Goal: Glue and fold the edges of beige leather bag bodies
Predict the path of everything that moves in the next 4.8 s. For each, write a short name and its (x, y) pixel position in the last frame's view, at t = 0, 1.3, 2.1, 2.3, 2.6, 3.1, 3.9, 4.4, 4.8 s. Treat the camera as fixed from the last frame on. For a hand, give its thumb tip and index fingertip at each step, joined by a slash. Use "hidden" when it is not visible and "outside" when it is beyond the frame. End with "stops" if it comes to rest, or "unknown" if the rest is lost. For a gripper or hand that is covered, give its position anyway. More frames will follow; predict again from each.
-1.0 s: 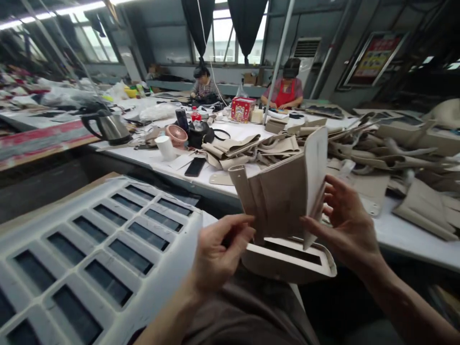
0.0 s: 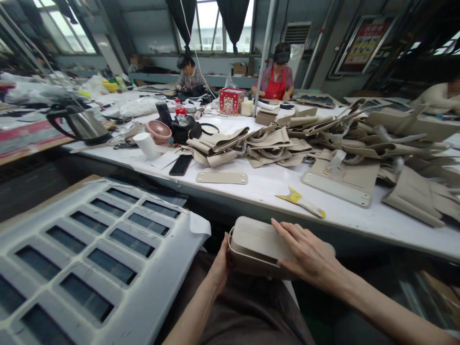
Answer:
bag lining with white base panel: (264, 240) (284, 246) (284, 248) (284, 246) (287, 246) (274, 243) (272, 241) (271, 242) (267, 242)
beige leather bag body: (262, 266) (248, 262) (258, 264) (258, 263) (275, 236) (267, 263) (274, 257) (273, 257) (277, 264)
left hand: (226, 235)/(239, 236) (226, 232)/(241, 232) (228, 233)/(240, 237) (231, 232)/(239, 235) (236, 233)/(237, 228) (239, 232)/(236, 225) (313, 266)/(319, 264) (321, 262)/(318, 264) (319, 246)/(324, 251)
right hand: (288, 254)/(274, 221) (247, 246)/(240, 239) (247, 248)/(240, 243) (247, 247)/(241, 243) (247, 246)/(242, 243) (284, 230)/(279, 224) (308, 240)/(292, 245) (313, 243)/(303, 251) (328, 253)/(308, 257)

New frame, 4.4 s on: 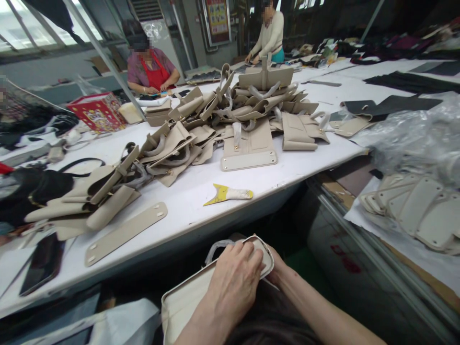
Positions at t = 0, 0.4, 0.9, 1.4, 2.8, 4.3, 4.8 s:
bag lining with white base panel: (205, 290) (206, 286) (220, 286) (219, 288) (212, 291) (216, 285) (212, 290)
beige leather bag body: (223, 292) (227, 302) (231, 302) (230, 303) (212, 316) (238, 299) (245, 291)
left hand: (260, 265)/(260, 264) (252, 246)/(259, 245) (251, 245)/(264, 243) (252, 243)/(262, 243) (145, 296)/(161, 272) (227, 278)/(238, 250) (235, 282)/(237, 257)
right hand: (253, 233)/(250, 247) (265, 239)/(255, 254) (260, 250)/(253, 249) (256, 252)/(252, 245) (249, 250)/(247, 243) unknown

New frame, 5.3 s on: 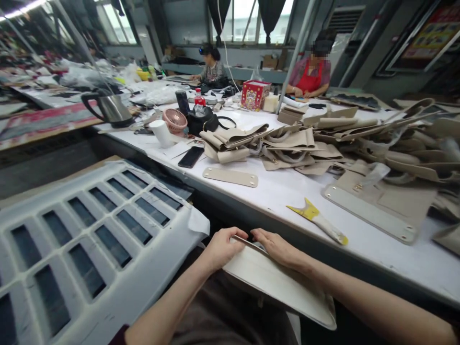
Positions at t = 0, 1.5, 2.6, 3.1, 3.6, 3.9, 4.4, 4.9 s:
bag lining with white base panel: (277, 283) (278, 281) (268, 272) (275, 269) (277, 272) (279, 272) (276, 271) (274, 271)
beige leather bag body: (273, 299) (277, 297) (270, 296) (278, 296) (281, 300) (283, 304) (272, 299) (272, 290)
left hand: (241, 244)/(246, 237) (251, 246)/(246, 243) (299, 308)/(296, 302) (302, 295)/(294, 301) (303, 295)/(295, 300) (304, 297)/(295, 301) (278, 289)/(273, 293) (242, 269)/(240, 259)
right hand: (253, 232)/(249, 241) (277, 258)/(263, 248) (313, 291)/(283, 277) unknown

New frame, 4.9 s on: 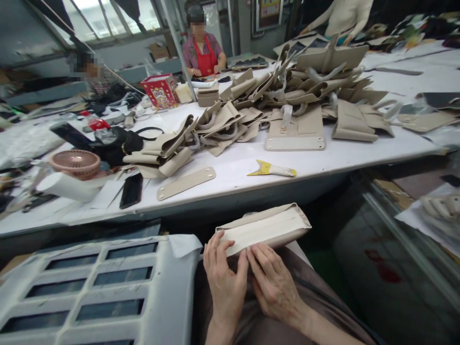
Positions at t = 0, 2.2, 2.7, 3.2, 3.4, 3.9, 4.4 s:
beige leather bag body: (270, 245) (280, 239) (276, 236) (276, 241) (277, 243) (278, 243) (273, 241)
yellow notched scraper with wrapped handle: (271, 170) hidden hidden (326, 228) (359, 252) (331, 251) (318, 248)
left hand: (240, 251)/(234, 244) (319, 185)/(323, 212) (330, 201)/(318, 229) (304, 225)/(319, 228) (306, 226)/(320, 228) (311, 225)/(321, 225) (310, 225)/(324, 219)

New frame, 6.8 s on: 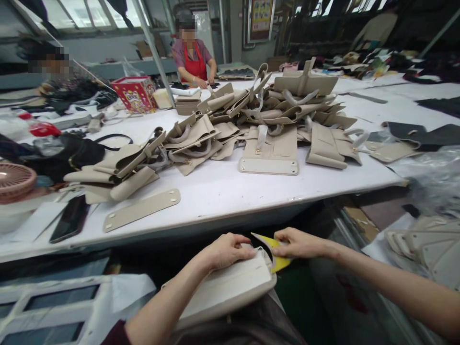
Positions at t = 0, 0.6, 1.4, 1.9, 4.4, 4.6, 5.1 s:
bag lining with white base panel: (224, 287) (226, 286) (226, 289) (224, 293) (220, 281) (204, 292) (210, 293)
beige leather bag body: (229, 306) (230, 304) (228, 306) (229, 305) (220, 304) (203, 316) (210, 316)
yellow notched scraper with wrapped handle: (280, 250) (274, 243) (273, 248) (277, 257) (165, 273) (166, 273) (179, 276)
left hand: (258, 254)/(255, 248) (260, 254)/(259, 240) (257, 252)/(256, 255) (258, 253)/(254, 258) (158, 282)/(170, 281) (143, 300)/(159, 289) (154, 300)/(165, 302)
right hand: (271, 251)/(285, 253) (254, 235)/(268, 234) (254, 234)/(269, 237) (256, 239)/(268, 246) (136, 293)/(161, 273) (137, 292)/(162, 273) (147, 287)/(174, 276)

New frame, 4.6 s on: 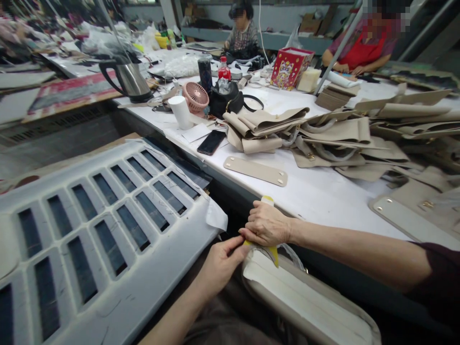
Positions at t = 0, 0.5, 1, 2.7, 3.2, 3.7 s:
bag lining with white base panel: (305, 299) (313, 308) (309, 304) hidden hidden (319, 300)
beige leather bag body: (296, 317) (305, 327) (302, 326) hidden hidden (308, 317)
yellow notched scraper with wrapped handle: (264, 240) (274, 253) (306, 257) (242, 300) (243, 296) (245, 297)
left hand: (248, 244)/(253, 245) (259, 255)/(259, 263) (266, 245)/(270, 246) unknown
right hand: (242, 233)/(256, 234) (249, 237)/(264, 246) (288, 229)/(299, 252) (241, 276)/(227, 279) (245, 269)/(230, 274) (246, 272)/(229, 277)

